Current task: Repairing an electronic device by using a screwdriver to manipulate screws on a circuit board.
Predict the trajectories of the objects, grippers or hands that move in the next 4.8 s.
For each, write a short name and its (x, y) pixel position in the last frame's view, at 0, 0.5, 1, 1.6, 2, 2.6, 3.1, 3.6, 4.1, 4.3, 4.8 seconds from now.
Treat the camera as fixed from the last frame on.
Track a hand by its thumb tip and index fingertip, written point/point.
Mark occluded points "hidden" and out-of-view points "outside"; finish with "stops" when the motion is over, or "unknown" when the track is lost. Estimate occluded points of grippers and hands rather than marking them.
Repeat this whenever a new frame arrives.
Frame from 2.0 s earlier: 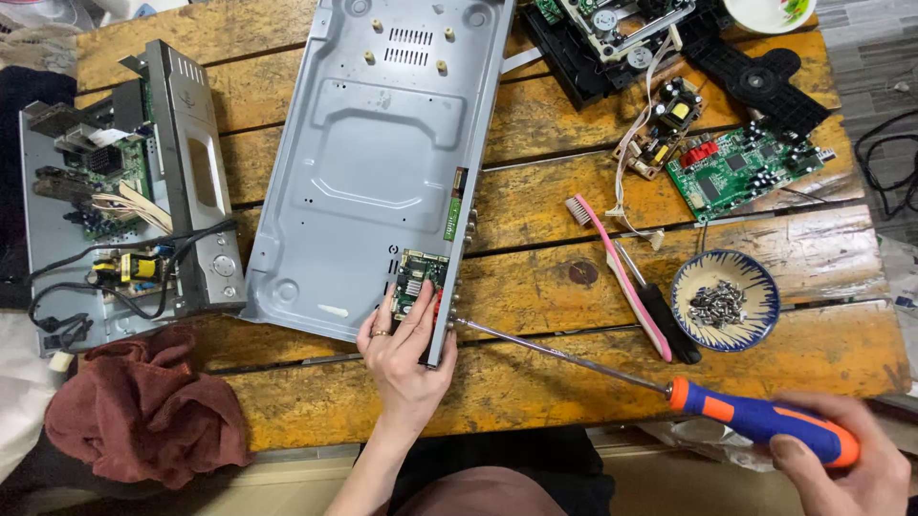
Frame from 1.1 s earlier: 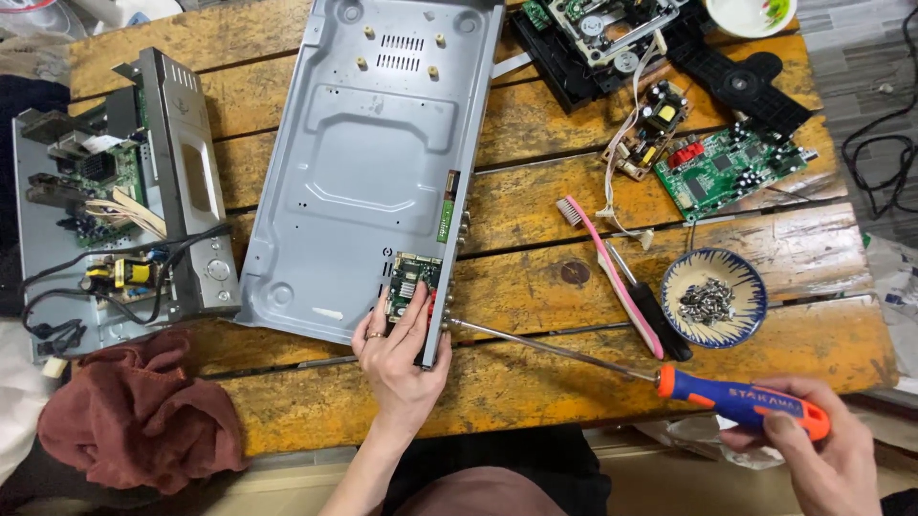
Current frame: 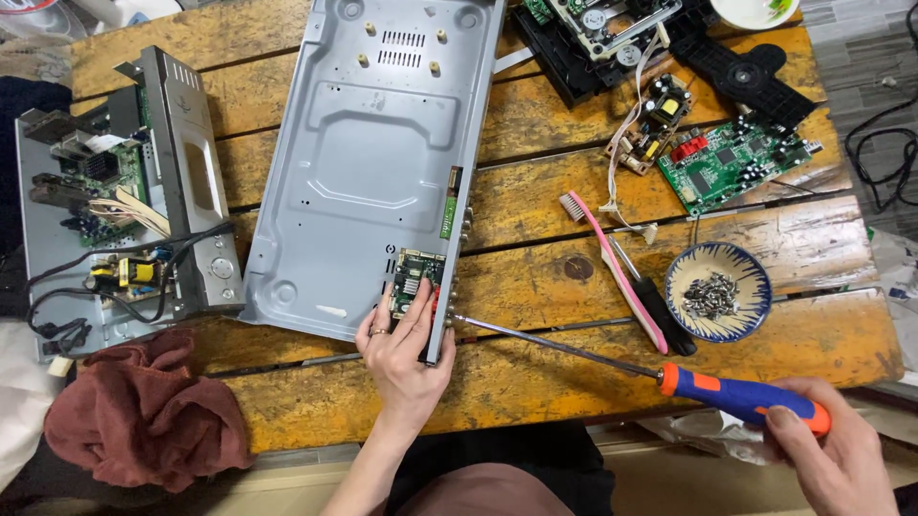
right hand: (774, 408)/(768, 397) (791, 425)/(783, 388) (787, 421)/(800, 370) (795, 446)/(825, 394) (786, 410)/(772, 412) (784, 401)/(771, 388) (762, 416)/(760, 381) (780, 426)/(778, 399) (784, 437)/(788, 396) (793, 397)/(770, 402) (780, 428)/(776, 397)

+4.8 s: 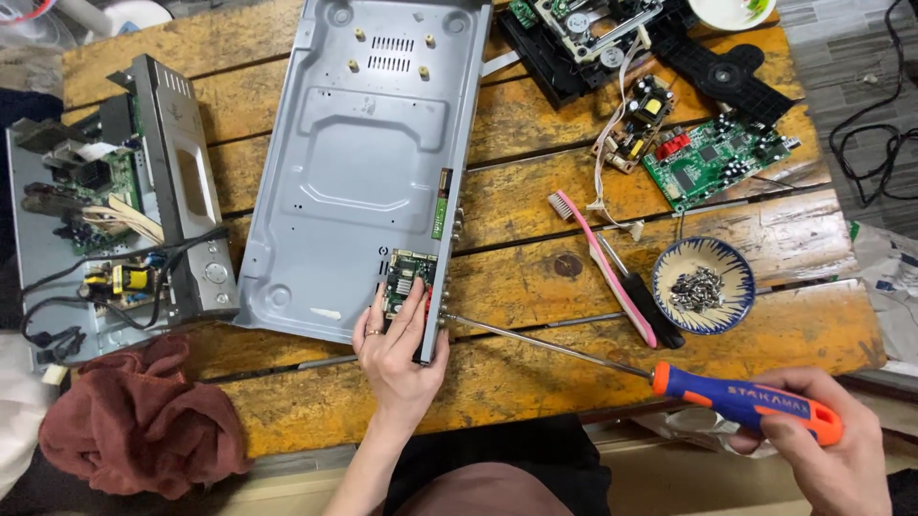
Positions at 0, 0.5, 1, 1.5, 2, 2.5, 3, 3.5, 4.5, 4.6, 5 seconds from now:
blue and orange screwdriver: (656, 377) (687, 377) (669, 356) (587, 329) (566, 310) (559, 302) stops
left hand: (441, 327)/(430, 293) (453, 332)/(424, 293) (459, 334)/(428, 288) (436, 341)/(424, 295) (438, 347)/(426, 301) (455, 353)/(420, 302) (447, 348)/(422, 304) (434, 345)/(424, 306) (437, 339)/(406, 297) stops
right hand: (764, 416)/(760, 386) (822, 418)/(788, 393) (757, 442)/(738, 386) (605, 413)/(631, 378) (579, 387)/(590, 359) (569, 379)/(573, 350) (559, 385)/(580, 347) (639, 375)/(655, 354) (712, 289)/(700, 284) (711, 296)/(698, 291) (708, 289)/(691, 284)

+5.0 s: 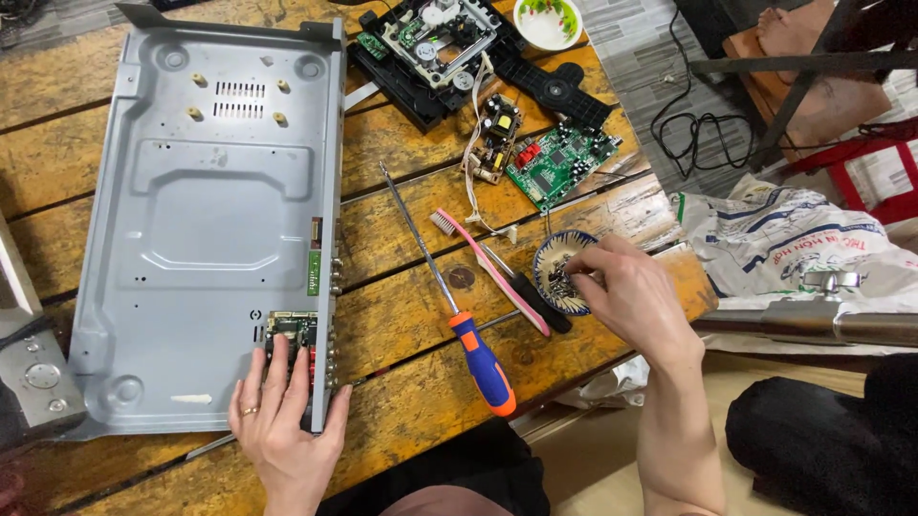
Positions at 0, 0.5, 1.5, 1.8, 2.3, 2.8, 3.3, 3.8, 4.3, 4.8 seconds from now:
blue and orange screwdriver: (458, 314) (458, 314) (458, 314) (458, 314) (458, 314) (458, 314) (458, 314) (458, 314) (458, 314) (476, 317)
small metal screw: hidden hidden hidden hidden hidden hidden hidden hidden (438, 409) (389, 404)
left hand: (345, 385)/(304, 350) (346, 384)/(305, 350) (342, 383)/(305, 351) (351, 386)/(305, 352) (341, 433)/(280, 387) (406, 440)/(390, 411) (418, 441)/(415, 420) (442, 411)/(452, 385) (429, 405)/(436, 401) (397, 420)/(402, 409)
right hand: (583, 278)/(569, 276) (587, 276)/(579, 275) (566, 287)/(570, 295) (569, 289)/(572, 295) (573, 289)/(573, 285) (583, 294)/(577, 291) (566, 284)/(568, 282) (522, 352)/(521, 359) (454, 421)/(450, 401) (477, 346)/(473, 314)

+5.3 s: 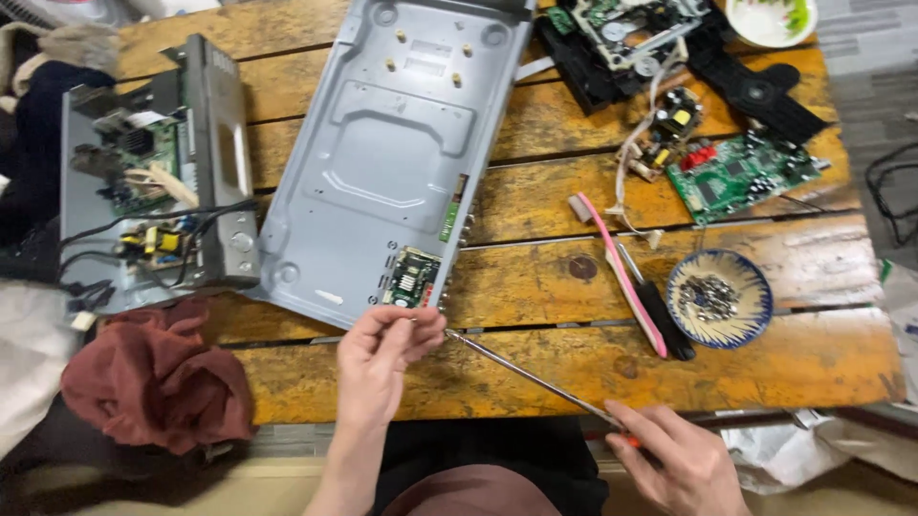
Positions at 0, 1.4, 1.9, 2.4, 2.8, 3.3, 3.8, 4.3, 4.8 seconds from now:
blue and orange screwdriver: (610, 420) (600, 418) (594, 422) (629, 412) (636, 415) (634, 416) (628, 424) (635, 422) (638, 420)
small metal screw: (443, 331) (431, 340) (430, 333) (482, 299) (472, 307) (452, 311) (437, 324) (447, 316) (453, 309)
left hand: (409, 326)/(415, 314) (427, 334)/(438, 337) (425, 337)/(438, 319) (466, 345)/(414, 277) (441, 328)/(432, 280) (426, 329)/(415, 279) (419, 332)/(418, 286) (419, 334)/(415, 282) (420, 339)/(416, 291)
right hand: (612, 438)/(610, 403) (611, 434)/(606, 402) (601, 435)/(591, 409) (629, 425)/(636, 402) (633, 426)/(638, 404) (635, 428)/(637, 405) (630, 435)/(631, 413) (634, 433)/(638, 407) (638, 430)/(643, 408)

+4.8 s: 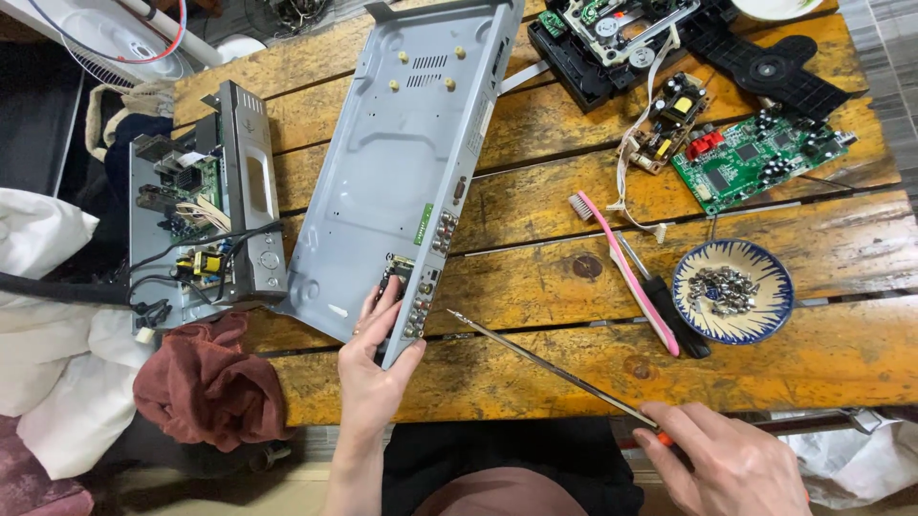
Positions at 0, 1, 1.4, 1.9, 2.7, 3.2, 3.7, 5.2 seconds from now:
blue and orange screwdriver: (643, 420) (635, 409) (634, 408) (630, 405) (628, 404) (631, 395) (611, 378) (648, 391)
gray metal chassis tray: (396, 181) (410, 187) (412, 188) (414, 188) (413, 187) (397, 189) (380, 192) (375, 193)
left hand: (419, 343)/(412, 297) (459, 349)/(433, 292) (455, 344)/(435, 296) (456, 340)/(436, 295) (456, 339)/(436, 294) (449, 334)/(433, 296) (439, 337)/(426, 293) (443, 341)/(434, 302)
right hand: (640, 430)/(646, 407) (631, 421)/(635, 397) (628, 423)/(635, 397) (625, 422)/(630, 396) (624, 420)/(627, 395) (624, 413)/(627, 388) (620, 400)/(630, 379) (670, 407)/(683, 389)

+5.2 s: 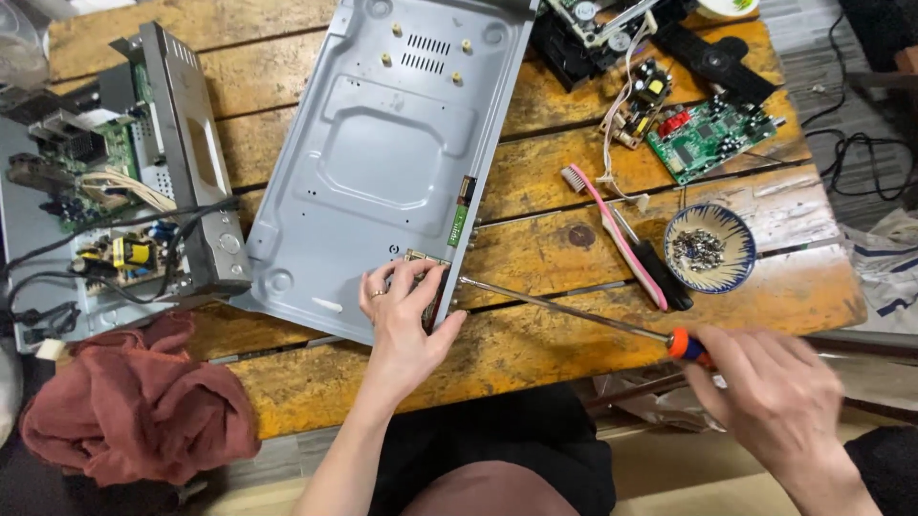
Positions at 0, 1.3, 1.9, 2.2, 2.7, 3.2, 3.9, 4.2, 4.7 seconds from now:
blue and orange screwdriver: (668, 340) (669, 345) (673, 301) (667, 303) (670, 305) (669, 318) (673, 319) (673, 306) (676, 309)
gray metal chassis tray: (380, 161) (383, 152) (379, 142) stops
left hand: (460, 317)/(449, 277) (461, 286)/(447, 245) (463, 280)/(443, 238) (463, 282)/(445, 240) (472, 282)/(450, 239) (475, 287)/(449, 243) (465, 288)/(446, 240) stops
right hand: (689, 350)/(702, 332) (745, 397)/(732, 334) (775, 329)/(784, 284) (754, 329)/(787, 287) (762, 338)/(792, 293) (767, 334)/(767, 320) (774, 353)/(793, 324) (775, 339)/(774, 294) (767, 348)/(811, 298)

